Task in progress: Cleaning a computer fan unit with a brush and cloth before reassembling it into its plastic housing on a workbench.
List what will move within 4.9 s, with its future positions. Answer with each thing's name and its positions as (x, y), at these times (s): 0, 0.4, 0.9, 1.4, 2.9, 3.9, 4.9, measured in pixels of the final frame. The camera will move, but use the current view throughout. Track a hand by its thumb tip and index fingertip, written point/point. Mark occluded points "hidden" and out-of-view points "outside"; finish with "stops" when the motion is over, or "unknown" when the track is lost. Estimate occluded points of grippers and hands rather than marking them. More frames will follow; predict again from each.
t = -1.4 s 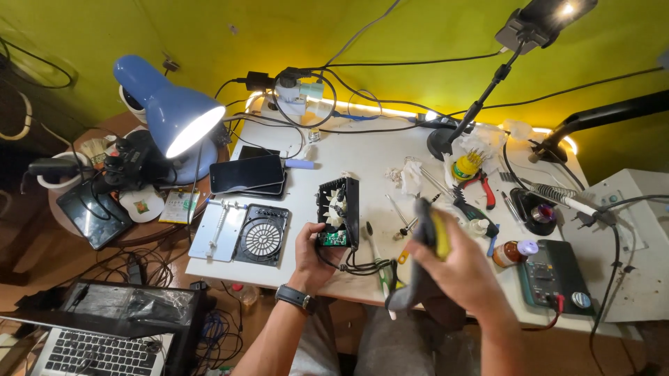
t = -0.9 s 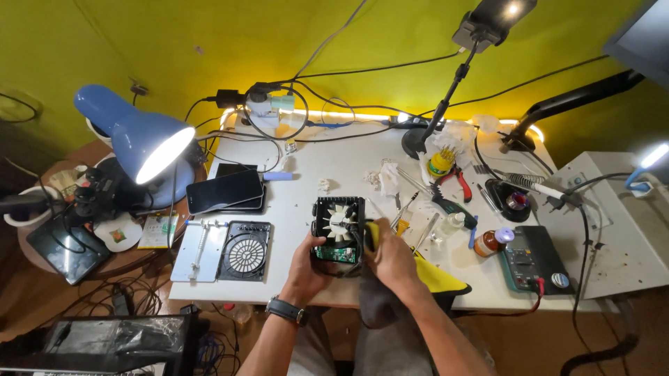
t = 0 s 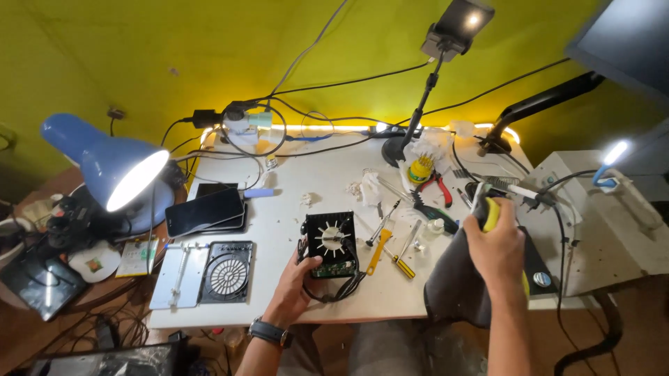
black fan unit with white blades: (330, 244) (332, 242) (326, 236) (320, 234) (320, 242) (294, 234) (333, 252)
yellow and grey cloth: (467, 266) (458, 279) (455, 271) (383, 231) (376, 249) (335, 231) (322, 225)
small yellow brush: (379, 251) (379, 251) (379, 251) hidden hidden hidden (367, 216)
green and white toothbrush: (478, 198) (449, 218) (436, 260) stops
left hand: (321, 258)/(319, 238) (323, 256)/(319, 240) (319, 255)/(316, 237) (312, 262)/(304, 237) (314, 251)/(311, 234) (290, 244)/(290, 245) (329, 254)/(315, 225)
right hand: (471, 220)/(485, 208) (444, 231)/(456, 213) (464, 224)/(483, 211) (389, 192)/(405, 172) (350, 247)/(350, 228) (365, 237)/(358, 228) (379, 227)/(380, 222)

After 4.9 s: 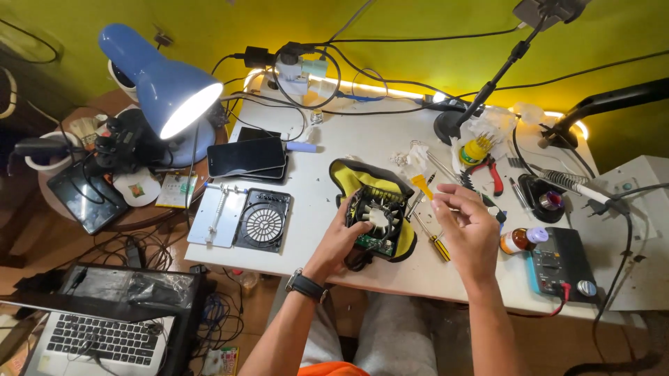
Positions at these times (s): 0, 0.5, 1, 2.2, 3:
small yellow brush: (425, 189) (397, 195) (389, 192) (392, 178) (397, 180)
left hand: (373, 221)/(360, 189) (374, 223)/(358, 189) (374, 221)/(359, 192) (378, 221)/(357, 190) (380, 224)/(370, 200)
right hand: (435, 204)/(437, 198) (394, 195)/(395, 188) (388, 184)/(387, 185) (387, 171)/(389, 178) (384, 184)/(385, 188)

